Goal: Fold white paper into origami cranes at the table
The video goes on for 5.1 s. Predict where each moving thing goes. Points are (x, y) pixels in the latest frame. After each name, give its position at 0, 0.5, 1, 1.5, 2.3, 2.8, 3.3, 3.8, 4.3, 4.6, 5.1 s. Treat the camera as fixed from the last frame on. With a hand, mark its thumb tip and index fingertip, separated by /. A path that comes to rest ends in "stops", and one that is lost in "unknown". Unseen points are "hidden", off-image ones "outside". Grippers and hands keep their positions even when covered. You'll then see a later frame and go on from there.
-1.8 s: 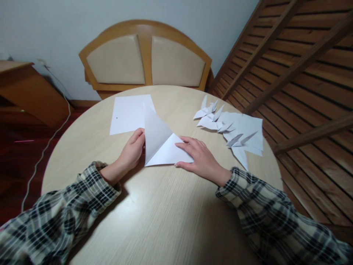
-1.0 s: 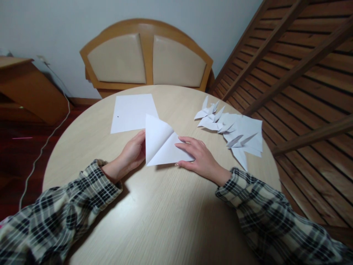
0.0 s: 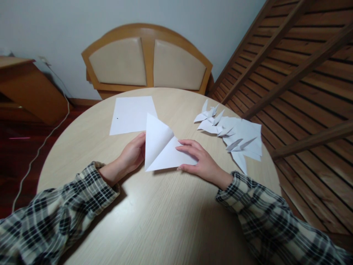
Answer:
creased white paper sheet: (164, 149) (164, 149) (164, 149) (165, 149) (166, 149) (169, 151) (171, 150) (178, 134) (177, 136) stops
left hand: (154, 135)/(159, 132) (153, 135)/(158, 132) (153, 135)/(157, 131) (153, 137)/(154, 136) (151, 138)/(151, 139) (151, 137)/(151, 139) (152, 137)/(151, 140) (147, 132)/(145, 136) (156, 139)/(153, 134) stops
right hand: (177, 168)/(174, 150) (177, 167)/(175, 150) (178, 165)/(175, 149) (180, 161)/(176, 148) (192, 147)/(182, 143) (194, 149)/(187, 147) (201, 143)/(193, 142) (200, 137)/(198, 142) (199, 139)/(197, 141) (198, 140)/(197, 141) (201, 138)/(199, 138)

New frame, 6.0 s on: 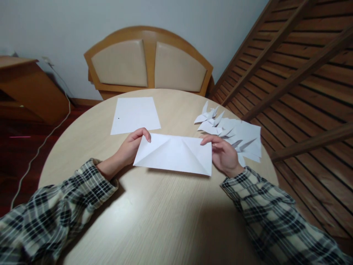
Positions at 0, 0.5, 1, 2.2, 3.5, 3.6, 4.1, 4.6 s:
creased white paper sheet: (175, 154) (185, 198) (180, 181) (170, 188) (173, 195) (173, 195) (172, 195) (175, 194)
left hand: (151, 139)/(146, 142) (165, 154)/(161, 159) (154, 128)/(161, 134) (171, 149)/(170, 153) (173, 150)/(171, 162) (173, 150)/(171, 161) (171, 149)/(168, 160) (172, 149)/(164, 161)
right hand: (212, 143)/(204, 145) (184, 153)/(174, 152) (178, 160)/(173, 154) (181, 152)/(178, 149) (181, 152)/(190, 159) (181, 152)/(190, 159) (186, 147)/(191, 158) (192, 144)/(195, 157)

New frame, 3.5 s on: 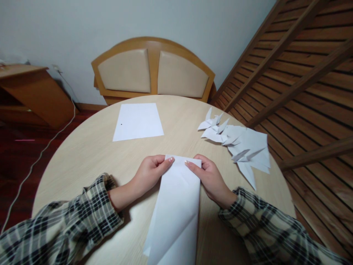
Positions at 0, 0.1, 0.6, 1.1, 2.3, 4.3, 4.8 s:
creased white paper sheet: (176, 210) (177, 210) (176, 209) (179, 209) (172, 173) (180, 156) (174, 163)
left hand: (177, 160)/(174, 172) (177, 160)/(174, 171) (174, 158)/(171, 170) (175, 159)/(167, 171) (156, 138)/(148, 153) unknown
right hand: (185, 162)/(194, 169) (185, 162)/(194, 169) (190, 157)/(195, 169) (196, 153)/(200, 167) (175, 180)/(173, 168) (182, 165)/(184, 155) (176, 174)/(177, 161)

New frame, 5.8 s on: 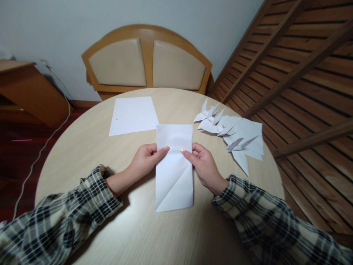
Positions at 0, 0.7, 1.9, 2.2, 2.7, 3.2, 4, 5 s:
creased white paper sheet: (174, 167) (175, 175) (176, 185) (177, 185) (183, 191) (183, 189) (182, 171) (168, 160)
left hand: (170, 149)/(164, 160) (174, 156)/(166, 165) (169, 148)/(166, 154) (169, 147)/(165, 155) (175, 153)/(164, 164) (173, 151)/(164, 161) (165, 143)/(160, 153) (157, 131)/(154, 140)
right hand: (181, 151)/(183, 151) (177, 155)/(177, 150) (175, 161)/(174, 155) (175, 160)/(174, 154) (184, 146)/(183, 152) (195, 139)/(195, 152) (181, 152)/(180, 149) (168, 159)/(171, 155)

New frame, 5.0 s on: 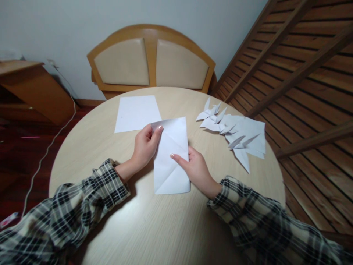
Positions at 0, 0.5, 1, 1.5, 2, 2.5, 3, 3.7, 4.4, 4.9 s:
creased white paper sheet: (172, 156) (175, 145) (174, 144) (170, 138) (174, 139) (173, 144) (174, 148) (174, 148) (179, 129) (181, 126)
left hand: (161, 128)/(158, 136) (167, 121)/(165, 129) (166, 120)/(163, 127) (160, 116)/(158, 123) (163, 119)/(162, 121) (167, 123)/(164, 126) (170, 126)/(167, 127) (169, 126)/(167, 128) (174, 137)/(173, 142) (177, 143)/(173, 146)
right hand: (171, 154)/(174, 151) (180, 122)/(183, 133) (183, 120)/(185, 132) (178, 127)/(179, 137) (180, 127)/(178, 134) (181, 126)/(180, 132) (183, 125)/(182, 130) (183, 125)/(182, 128) (186, 125)/(187, 132) (189, 124)/(191, 131)

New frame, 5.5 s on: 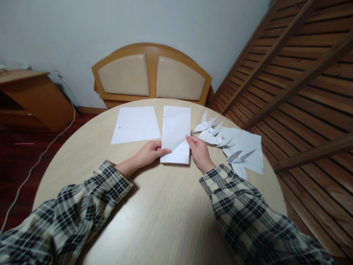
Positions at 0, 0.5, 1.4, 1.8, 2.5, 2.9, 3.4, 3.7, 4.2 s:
creased white paper sheet: (176, 135) (173, 133) (167, 128) (165, 128) (171, 130) (173, 132) (173, 140) (171, 143) (171, 151)
left hand: (172, 152)/(171, 154) (170, 147)/(168, 150) (165, 142)/(160, 148) (165, 141)/(159, 146) (167, 141)/(165, 146) (168, 144)/(167, 148) (169, 148)/(169, 151) (169, 145)/(168, 152) (168, 143)/(167, 152)
right hand: (186, 136)/(186, 145) (183, 138)/(184, 146) (177, 140)/(179, 145) (177, 142)/(180, 146) (177, 143)/(176, 148) (180, 140)/(178, 148) (181, 140)/(178, 149) (180, 141)/(178, 151) (179, 143)/(177, 152)

